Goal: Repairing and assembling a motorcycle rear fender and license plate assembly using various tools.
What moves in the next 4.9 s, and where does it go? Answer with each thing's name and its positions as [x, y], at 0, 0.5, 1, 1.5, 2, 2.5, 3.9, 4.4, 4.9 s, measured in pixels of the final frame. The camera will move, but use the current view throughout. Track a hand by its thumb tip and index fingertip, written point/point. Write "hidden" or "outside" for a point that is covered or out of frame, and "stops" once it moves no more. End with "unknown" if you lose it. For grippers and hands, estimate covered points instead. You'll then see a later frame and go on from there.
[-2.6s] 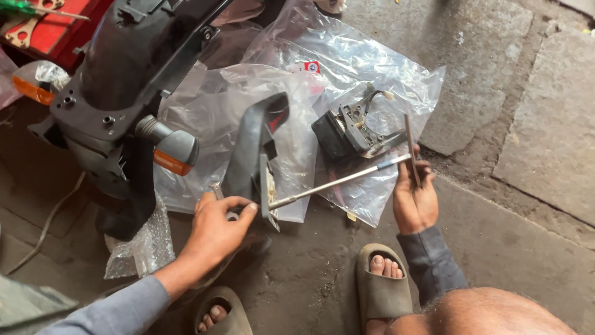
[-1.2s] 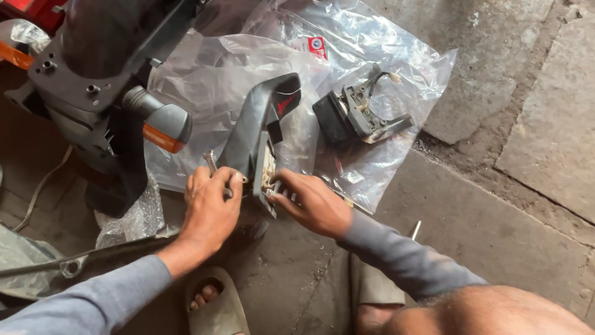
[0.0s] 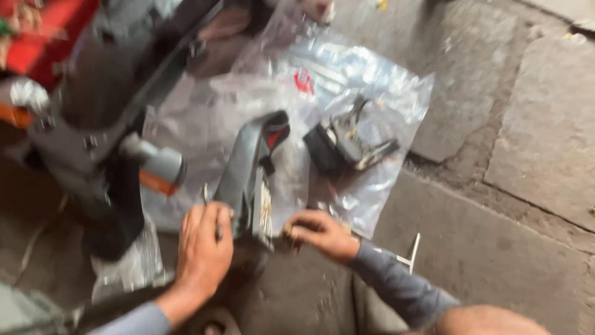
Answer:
T-handle socket wrench: [374, 246] [374, 246] [374, 246] [374, 246] [355, 247] [376, 245] [369, 226] [382, 204] [377, 218]
dusty black rear fender with red sticker: [209, 247] [255, 226] [285, 213] [273, 224] [273, 224] [215, 233] [149, 212] [227, 154] [228, 120]
white license plate: [264, 205] [281, 221] [292, 233] [292, 210] [292, 210] [241, 248] [198, 218] [282, 166] [286, 141]
dark plastic license plate frame: [258, 207] [275, 221] [287, 231] [295, 210] [295, 210] [242, 250] [194, 213] [277, 163] [281, 139]
small open-ended spanner: [205, 195] [243, 223] [277, 247] [307, 269] [303, 262] stops

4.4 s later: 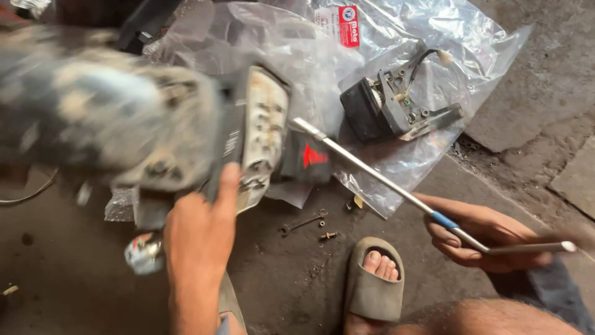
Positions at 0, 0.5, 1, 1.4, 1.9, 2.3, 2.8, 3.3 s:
T-handle socket wrench: [402, 193] [390, 211] [413, 179] [455, 131] [501, 110] [498, 110] [542, 94] [492, 119]
dusty black rear fender with red sticker: [149, 126] [193, 66] [194, 88] [211, 87] [235, 92] [238, 92] [256, 92] [235, 67]
white license plate: [263, 140] [287, 101] [302, 100] [298, 81] [313, 83] [317, 85] [328, 87] [338, 89]
dark plastic license plate frame: [251, 138] [278, 98] [291, 104] [292, 88] [307, 88] [310, 90] [313, 86] [331, 95]
left hand: [226, 168]/[215, 209] [222, 157]/[231, 135] [264, 146]/[260, 139] [281, 147]/[265, 130] [300, 151]/[269, 130] [293, 144]/[266, 123] [306, 134]/[293, 130] [318, 139]/[319, 134]
right hand: [496, 215]/[418, 207] [454, 237]/[415, 221] [461, 233]/[428, 214] [486, 188]/[468, 195] [521, 152]/[509, 149] [520, 155]/[518, 152] outside outside

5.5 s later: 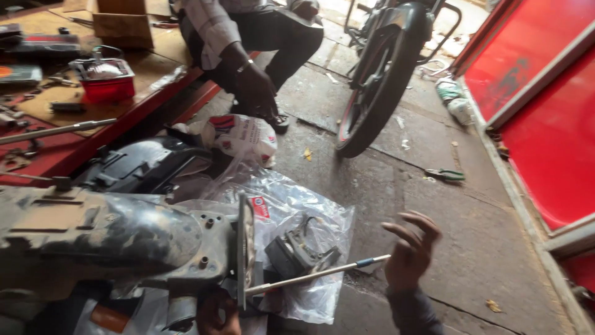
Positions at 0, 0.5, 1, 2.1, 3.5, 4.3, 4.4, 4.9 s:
T-handle socket wrench: [325, 273] [328, 241] [321, 277] [321, 249] outside outside stops
dusty black rear fender with red sticker: [149, 240] hidden hidden [122, 247] [114, 318] outside stops
white license plate: [249, 249] hidden hidden [258, 242] outside outside [305, 324] [313, 320]
dark plastic license plate frame: [244, 251] hidden hidden [252, 243] outside outside [301, 327] [308, 323]
right hand: [393, 229]/[376, 228] [410, 222]/[409, 227] [436, 223]/[436, 225] [416, 216]/[396, 208] outside [325, 334]/[333, 316] outside/[344, 323] [345, 332]/outside

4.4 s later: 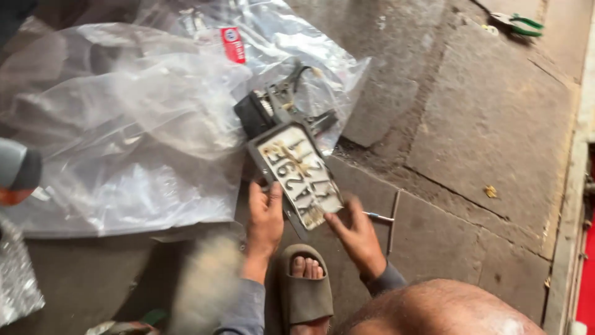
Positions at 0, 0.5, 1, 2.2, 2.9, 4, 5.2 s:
white license plate: [299, 179] [308, 175] [304, 171] [327, 162] [328, 151] [309, 151] [312, 153]
dark plastic license plate frame: [294, 181] [302, 177] [298, 172] [322, 163] [324, 151] [303, 151] [305, 152]
left hand: [282, 187]/[282, 181] [291, 188]/[280, 168] [310, 196]/[309, 186] [328, 199]/[325, 191] [322, 179]/[328, 176] [305, 179]/[314, 175] [306, 182]/[313, 178]
right hand: [329, 208]/[343, 186] [341, 194]/[335, 209] [326, 209]/[331, 221] [328, 210]/[329, 199] [323, 206]/[325, 188] [315, 208]/[317, 198] [314, 204]/[319, 201]

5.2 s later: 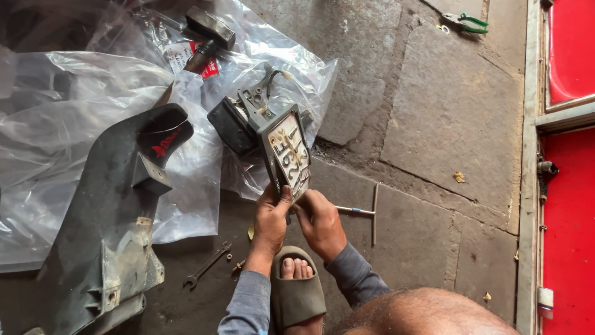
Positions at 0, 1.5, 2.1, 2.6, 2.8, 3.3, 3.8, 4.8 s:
white license plate: [290, 158] [286, 160] [283, 159] [276, 163] [274, 160] [284, 160] [296, 161] [326, 200]
dark plastic license plate frame: [284, 158] [279, 160] [277, 159] [270, 163] [268, 160] [277, 160] [289, 164] [387, 188]
left hand: [287, 187]/[293, 182] [284, 188]/[289, 182] [281, 187]/[285, 180] [268, 187]/[274, 180] [269, 186]/[274, 180] [275, 186]/[276, 183] [284, 196]/[285, 184] [269, 168]/[317, 173]
right hand: [296, 207]/[301, 204] [294, 209]/[296, 197] [294, 212]/[295, 200] [295, 199]/[289, 212] [293, 198]/[287, 212] [296, 202]/[291, 213] [284, 219]/[305, 171] [370, 189]/[363, 166]

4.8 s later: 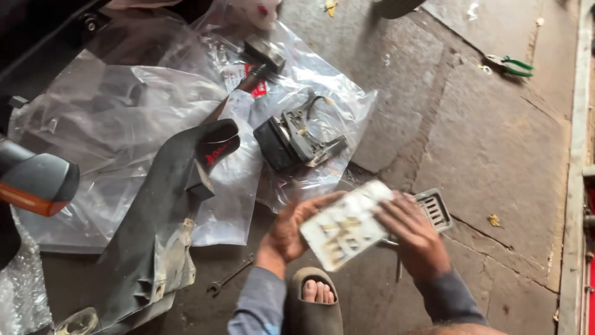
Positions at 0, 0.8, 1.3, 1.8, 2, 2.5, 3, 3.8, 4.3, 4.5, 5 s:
white license plate: [348, 225] [229, 210] [255, 200] [363, 223] [349, 220] [340, 209] [343, 200] [340, 202] [342, 193] [341, 191] [337, 199]
steel-headed hammer: [257, 73] [237, 66] [313, 38] [444, 232] [413, 287] [390, 260] [399, 235] [386, 242] [371, 247] stops
left hand: [295, 188]/[341, 197] [223, 234]/[229, 213] [242, 222]/[251, 204] [345, 221]/[344, 207] [329, 199]/[339, 190] [324, 197]/[334, 188] [335, 210]/[336, 186] [325, 228]/[326, 208] [330, 216]/[321, 212] [330, 211]/[321, 209] [329, 234]/[312, 230]
right hand: [393, 218]/[389, 195] [236, 53]/[236, 60] outside [421, 252]/[428, 236] [396, 294]/[409, 270] [374, 282]/[381, 262] [377, 253]/[382, 243] [370, 253]/[376, 246] [359, 261]/[367, 258] stops

